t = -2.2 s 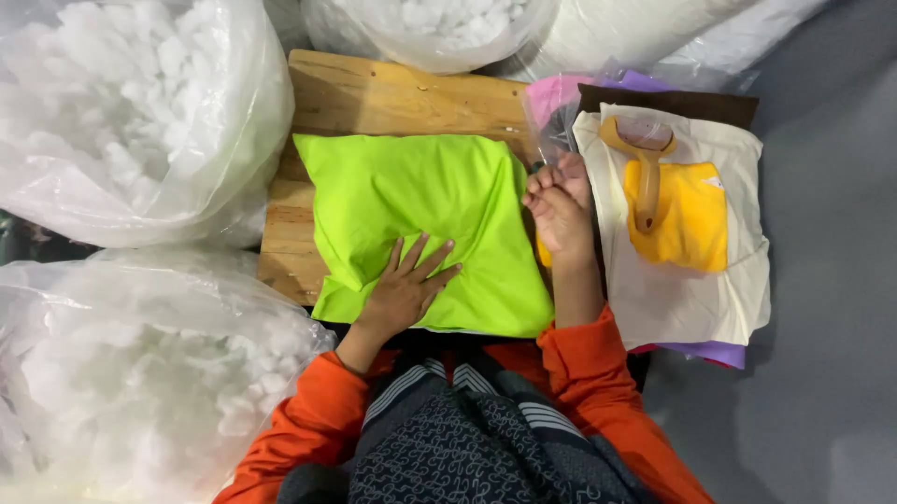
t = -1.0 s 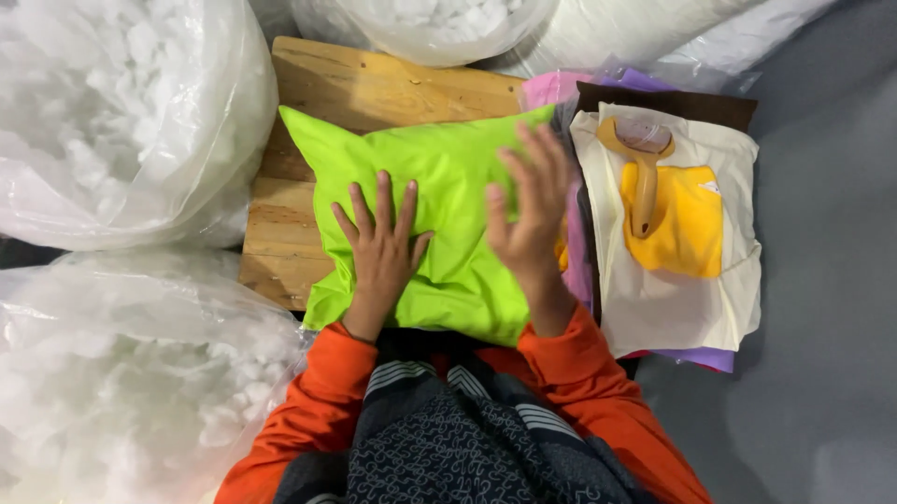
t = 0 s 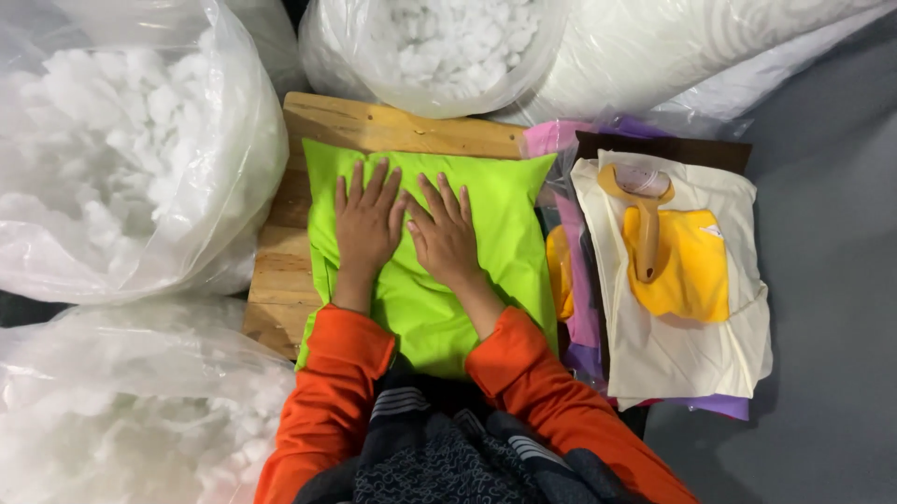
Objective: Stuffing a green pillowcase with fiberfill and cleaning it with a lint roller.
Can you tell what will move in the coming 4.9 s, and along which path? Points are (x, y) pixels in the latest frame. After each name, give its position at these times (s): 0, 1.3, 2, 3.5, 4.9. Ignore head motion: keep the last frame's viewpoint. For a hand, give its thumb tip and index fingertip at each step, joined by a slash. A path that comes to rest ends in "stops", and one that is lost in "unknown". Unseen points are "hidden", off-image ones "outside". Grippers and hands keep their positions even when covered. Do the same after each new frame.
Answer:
left hand: (404, 199)/(400, 169) (382, 183)/(361, 159) (353, 185)/(345, 154) (353, 178)/(331, 169) (349, 217)/(346, 197)
right hand: (409, 222)/(400, 194) (474, 182)/(480, 155) (374, 198)/(359, 162) (486, 190)/(497, 164) (371, 371)/(354, 325)

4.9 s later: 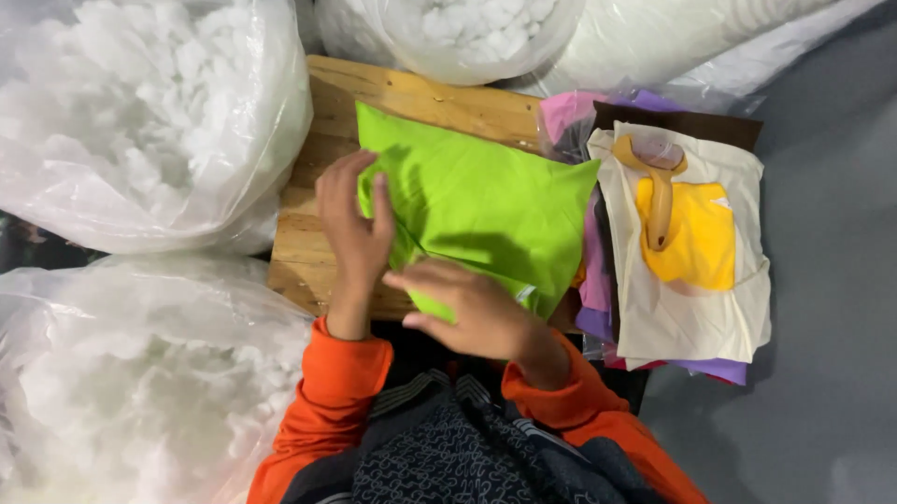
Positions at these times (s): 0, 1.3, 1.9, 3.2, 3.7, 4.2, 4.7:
green pillowcase: (469, 210) (435, 216) (439, 215) (449, 219) (451, 221) (466, 251) (489, 304)
left hand: (380, 176)/(378, 156) (408, 172)/(383, 137) (404, 172)/(366, 136) (404, 168)/(381, 137) (501, 335)/(491, 275) (369, 280)/(384, 271) (392, 363)/(392, 398)
right hand: (403, 321)/(386, 278) (419, 173)/(419, 138) (476, 137)/(484, 100) (529, 166)/(537, 145) (502, 311)/(513, 265) (526, 323)/(551, 274) (601, 315)/(581, 315)

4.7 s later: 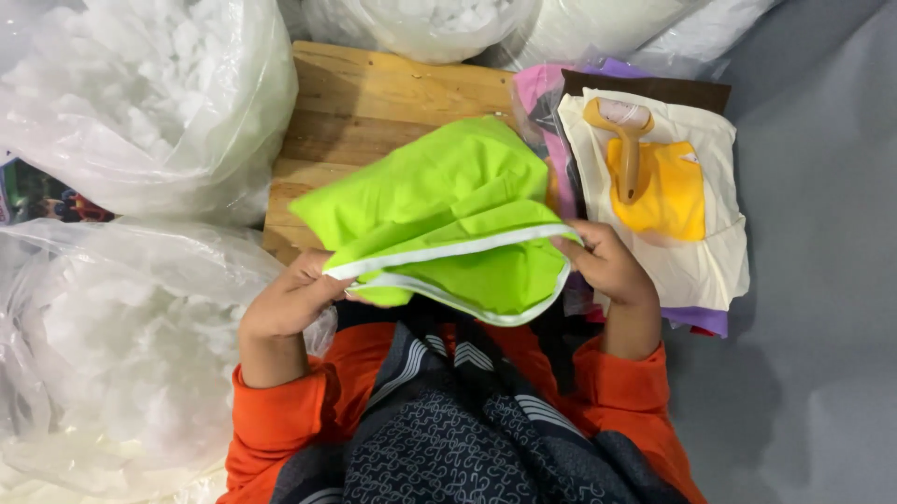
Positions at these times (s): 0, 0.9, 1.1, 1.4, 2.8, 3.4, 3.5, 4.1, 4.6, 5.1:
green pillowcase: (448, 221) (448, 155) (430, 147) (445, 151) (452, 163) (441, 154) (440, 148) (441, 148) (431, 166) (434, 150)
left hand: (356, 265)/(357, 298) (265, 159)/(340, 121) (278, 147)/(310, 119) (370, 157)/(365, 152) (363, 164)/(324, 120) (319, 142)/(318, 120) (357, 151)/(335, 120) (431, 158)/(442, 138) (417, 204)/(416, 194) (454, 190)/(457, 131)
right hand: (559, 239)/(540, 239) (630, 132)/(603, 112) (592, 141)/(557, 114) (538, 206)/(559, 149) (558, 138)/(562, 105) (570, 145)/(569, 120) (576, 138)/(599, 115) (432, 196)/(436, 192) (460, 190)/(445, 167) (461, 162)/(460, 115)

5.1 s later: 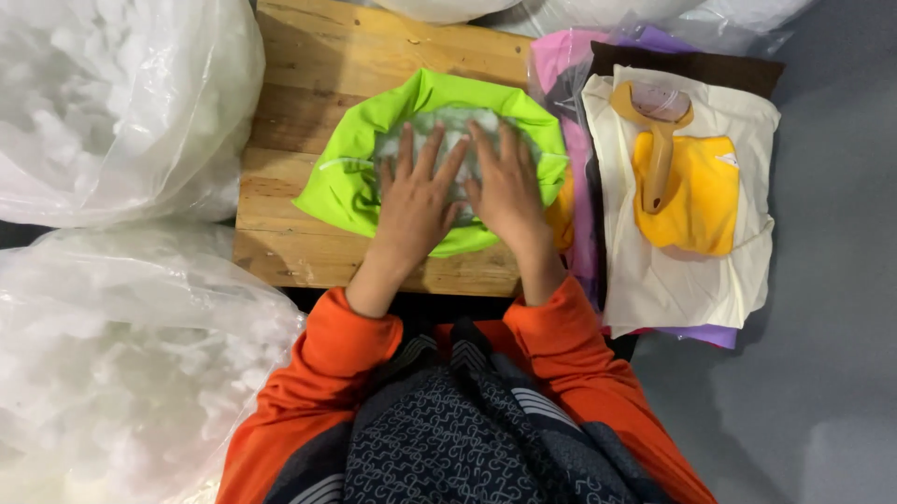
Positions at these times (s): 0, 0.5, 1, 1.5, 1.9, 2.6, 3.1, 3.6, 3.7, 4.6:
green pillowcase: (437, 165) (441, 156) (413, 186) (380, 229) (380, 229) (380, 229) (380, 229) (380, 229) (380, 229) (430, 171)
handful of white fiberfill: hidden hidden hidden hidden hidden (157, 405) (223, 331) (451, 134) (436, 146) (434, 170)
left hand: (459, 208)/(465, 142) (418, 185)/(433, 136) (411, 198)/(411, 165) (198, 397)/(185, 393) (222, 439)/(108, 391) (209, 432)/(89, 385) (126, 451)/(61, 409) (258, 374)/(205, 327) (326, 349)/(246, 280) (384, 186)/(393, 154)
right hand: (468, 176)/(469, 120) (475, 163)/(491, 132) (457, 194)/(446, 162) (304, 309)/(291, 300) (238, 407)/(155, 375) (154, 412)/(139, 398) (198, 345)/(193, 316) (393, 219)/(400, 182) (405, 211)/(414, 173) (480, 172)/(467, 163)

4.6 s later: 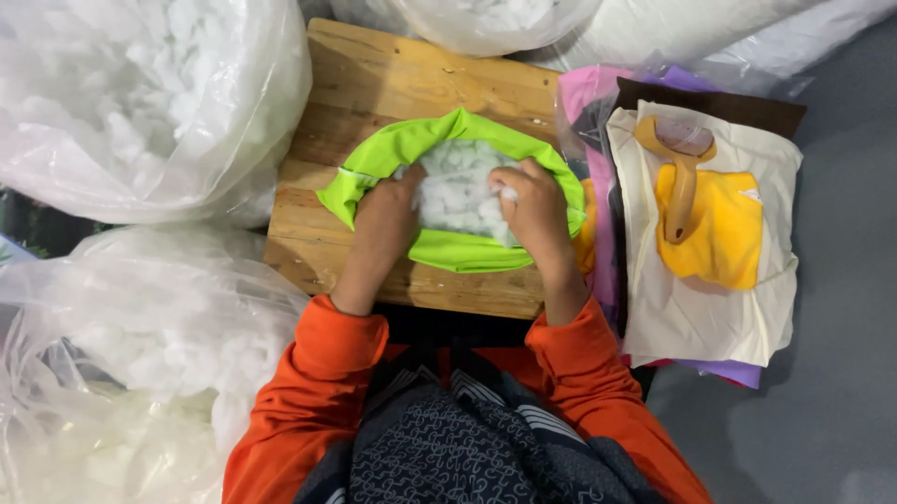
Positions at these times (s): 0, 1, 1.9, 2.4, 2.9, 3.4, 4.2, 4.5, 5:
green pillowcase: (455, 190) (461, 183) (455, 181) (447, 181) (450, 187) (450, 192) (471, 188) (463, 197) (470, 175)
handful of white fiberfill: (460, 189) (482, 174) hidden hidden hidden hidden hidden hidden hidden
left hand: (410, 202)/(421, 173) (459, 215)/(471, 142) (427, 184)/(432, 166) (431, 208)/(441, 165) (430, 226)/(430, 142) (447, 221)/(457, 184) (405, 186)/(394, 163) (402, 196)/(382, 188) (347, 181)/(352, 172)
right hand: (504, 193)/(492, 184) (480, 206)/(471, 172) (503, 195)/(500, 183) (467, 215)/(453, 170) (467, 199)/(462, 169) (476, 208)/(460, 184) (584, 180)/(593, 173) (567, 188)/(558, 196) (574, 193)/(608, 185)

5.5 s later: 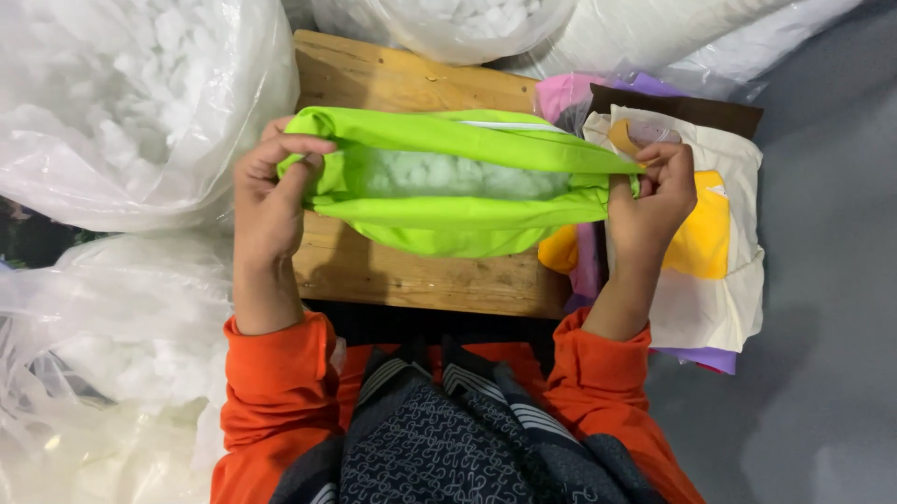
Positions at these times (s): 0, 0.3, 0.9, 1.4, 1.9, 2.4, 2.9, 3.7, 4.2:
green pillowcase: (455, 179) (460, 180) (452, 190) (463, 197) (460, 183) stops
handful of white fiberfill: hidden hidden hidden hidden hidden hidden (228, 380) (224, 371) (428, 213)
left hand: (317, 156)/(329, 146) (352, 185)/(370, 146) (441, 180)/(451, 133) (436, 233)/(434, 214) (423, 219)/(426, 196) (139, 391)/(125, 370) (246, 444)/(189, 361) (201, 486)/(35, 385) (459, 251)/(432, 183)
right hand: (623, 169)/(640, 161) (563, 181)/(565, 179) (477, 253)/(463, 241) (500, 179)/(500, 161) (542, 218)/(539, 201) (228, 391)/(210, 385) (276, 374)/(246, 359) (222, 396)/(233, 350) (409, 271)/(445, 204)

